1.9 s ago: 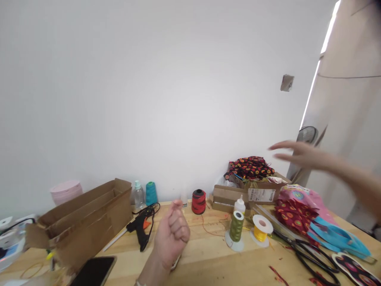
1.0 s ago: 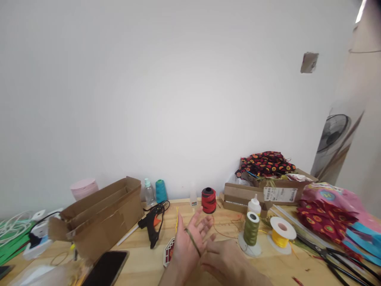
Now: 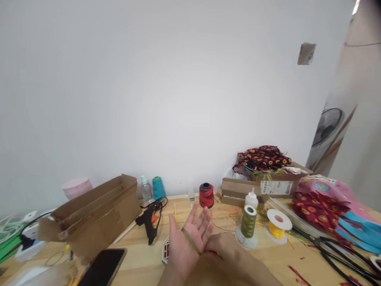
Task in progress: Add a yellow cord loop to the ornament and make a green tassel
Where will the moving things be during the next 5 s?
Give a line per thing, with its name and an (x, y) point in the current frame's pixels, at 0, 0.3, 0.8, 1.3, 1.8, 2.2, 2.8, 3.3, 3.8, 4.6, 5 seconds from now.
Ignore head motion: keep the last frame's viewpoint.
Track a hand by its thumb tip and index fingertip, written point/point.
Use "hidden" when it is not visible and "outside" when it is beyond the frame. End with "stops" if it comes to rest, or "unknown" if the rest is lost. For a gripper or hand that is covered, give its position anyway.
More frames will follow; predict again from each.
bundle of green thread: (191, 241) (187, 238) (219, 270) (195, 250) (193, 241) (189, 239) (184, 236) (183, 236) (183, 235) (186, 236) (191, 240)
left hand: (173, 215)/(198, 204) (172, 213)/(192, 202) (208, 227)/(244, 245) (178, 218)/(208, 211) (175, 214)/(198, 203) (169, 216)/(192, 201) (163, 216)/(184, 201) (162, 216)/(182, 202) (162, 217)/(181, 202) (167, 215)/(189, 201) (175, 212)/(199, 203)
right hand: (204, 256)/(203, 260) (203, 259)/(205, 265) (212, 232)/(212, 236) (207, 256)/(201, 263) (206, 253)/(207, 257) (207, 259)/(207, 265) (204, 257)/(199, 264) (202, 259)/(197, 265) (202, 258)/(198, 264) (204, 252)/(205, 258) (207, 245)/(208, 252)

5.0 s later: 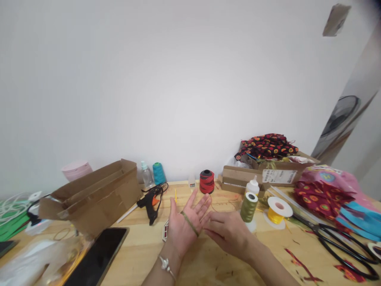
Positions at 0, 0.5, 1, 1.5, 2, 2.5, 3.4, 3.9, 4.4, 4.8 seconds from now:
bundle of green thread: (190, 223) (208, 247) (190, 232) (195, 228) (210, 248) (211, 254) (190, 243) (182, 219) (207, 244) (212, 249)
left hand: (174, 197)/(199, 189) (199, 209)/(235, 237) (174, 202)/(203, 198) (184, 200)/(208, 201) (199, 211)/(233, 243) (206, 216)/(238, 258) (185, 208)/(200, 227) (162, 198)/(183, 185) (195, 206)/(221, 214) (205, 212)/(239, 234)
right hand: (206, 229)/(207, 235) (211, 220)/(210, 225) (205, 241)/(202, 246) (205, 232)/(206, 235) (212, 215)/(211, 221) (216, 207)/(210, 221) (206, 227)/(203, 229) (203, 241)/(197, 234) (207, 231)/(201, 235) (211, 222)/(207, 228)

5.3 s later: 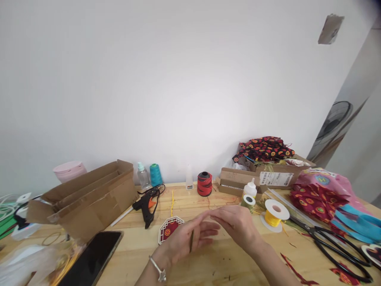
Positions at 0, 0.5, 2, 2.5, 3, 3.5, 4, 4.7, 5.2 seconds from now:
bundle of green thread: (191, 241) (205, 272) hidden hidden (188, 223) (191, 225) (215, 255) (188, 224) (216, 255)
left hand: (202, 215)/(214, 217) (219, 257)/outside (171, 208)/(161, 197) (178, 209)/(180, 193) (192, 200)/(202, 186) (184, 196)/(202, 191) (207, 215)/(244, 250) (173, 198)/(193, 191) (207, 215)/(244, 249)
right hand: (215, 215)/(209, 217) (223, 222)/(205, 218) unknown

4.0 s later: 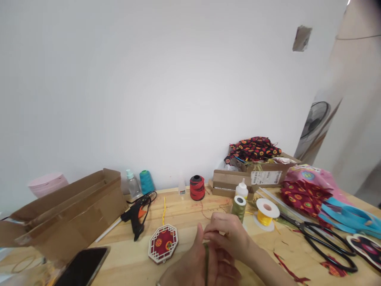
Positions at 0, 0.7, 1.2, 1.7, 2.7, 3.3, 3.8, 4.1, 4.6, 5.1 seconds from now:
bundle of green thread: (207, 264) (179, 232) (208, 264) (190, 244) (205, 266) (181, 233) (206, 261) (202, 264) (179, 232) (208, 262)
left hand: (198, 221)/(236, 254) (164, 206)/(185, 196) (199, 221)/(236, 254) (175, 211)/(203, 210) (197, 224)/(229, 266) (170, 207)/(186, 206) (197, 219)/(226, 254) (192, 220)/(220, 267) (167, 208)/(183, 201) (197, 222)/(229, 253)
right hand: (206, 233)/(206, 237) (198, 257)/(203, 263) (207, 234)/(207, 237) (200, 244)/(200, 252) (207, 229)/(205, 234) (200, 250)/(202, 255) (207, 233)/(205, 236) (204, 233)/(205, 240) (202, 250)/(204, 256) (208, 236)/(208, 238)

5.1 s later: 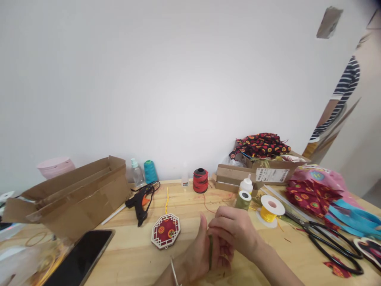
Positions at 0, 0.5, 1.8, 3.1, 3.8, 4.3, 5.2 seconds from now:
olive green thread spool: (242, 202) (242, 202) (242, 202) (242, 202) (242, 202) (247, 203) (253, 204)
bundle of green thread: (210, 251) (188, 230) (187, 229) (192, 237) (196, 241) (188, 235) (182, 231)
left hand: (200, 212)/(232, 244) (174, 200)/(196, 200) (173, 199)/(195, 197) (195, 204)/(214, 238) (200, 207)/(219, 230) (191, 202)/(208, 219) (198, 203)/(211, 238)
right hand: (211, 227)/(211, 229) (205, 236)/(205, 243) unknown

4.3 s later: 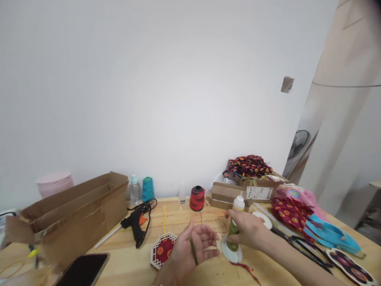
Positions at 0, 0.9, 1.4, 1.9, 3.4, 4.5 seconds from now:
bundle of green thread: (193, 249) (191, 242) (190, 238) (194, 238) (206, 277) (194, 248)
left hand: (194, 217)/(211, 232) (203, 216)/(216, 248) (189, 207)/(195, 198) (188, 208)/(203, 198) (222, 249)/(241, 271) (178, 214)/(202, 206)

